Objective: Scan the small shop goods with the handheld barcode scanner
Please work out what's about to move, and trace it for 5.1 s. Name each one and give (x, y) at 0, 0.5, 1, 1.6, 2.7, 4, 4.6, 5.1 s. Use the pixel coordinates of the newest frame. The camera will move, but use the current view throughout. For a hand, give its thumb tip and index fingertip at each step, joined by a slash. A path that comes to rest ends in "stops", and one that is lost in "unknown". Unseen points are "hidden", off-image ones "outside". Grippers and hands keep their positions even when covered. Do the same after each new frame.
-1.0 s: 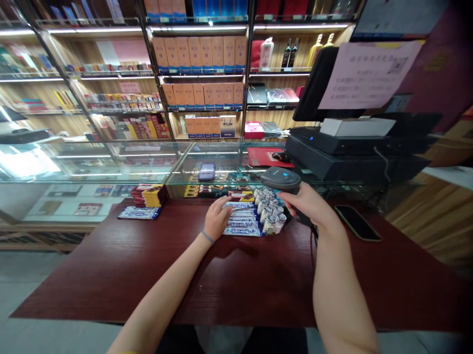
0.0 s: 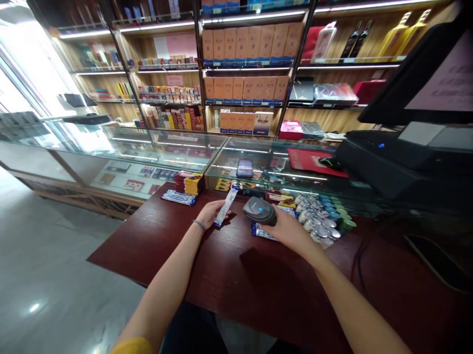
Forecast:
black handheld barcode scanner: (260, 211) (261, 210) (262, 210) (263, 210) (285, 199) (340, 194) (298, 194) (267, 210)
blue and white snack stick packet: (227, 205) (226, 204) (207, 197) (177, 201) hidden hidden hidden hidden
blue and white snack stick packet: hidden hidden hidden hidden hidden (280, 209) (235, 205) (233, 204)
left hand: (227, 202)/(229, 202) (226, 202)/(228, 199) (203, 203)/(207, 194) (171, 206)/(180, 204) (205, 212)/(209, 200) (277, 213)/(283, 209) (236, 202)/(237, 200) (234, 205)/(235, 199)
right hand: (262, 226)/(261, 209) (263, 224)/(263, 210) (263, 223)/(263, 211) (262, 223)/(264, 211) (285, 212)/(282, 196) (333, 210)/(336, 205) (294, 209)/(295, 194) (267, 225)/(268, 208)

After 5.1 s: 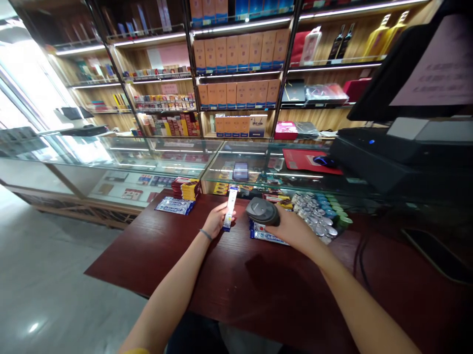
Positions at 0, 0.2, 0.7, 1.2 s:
black handheld barcode scanner: (263, 211) (263, 211) (261, 210) (248, 218)
blue and white snack stick packet: (231, 207) (229, 208) (214, 197) (171, 208)
left hand: (231, 208)/(232, 202) (229, 207)/(231, 202) (216, 197)/(213, 192) (173, 215)/(179, 208)
right hand: (264, 226)/(264, 210) (265, 225)/(265, 205) (261, 225)/(262, 210) (251, 233)/(251, 214)

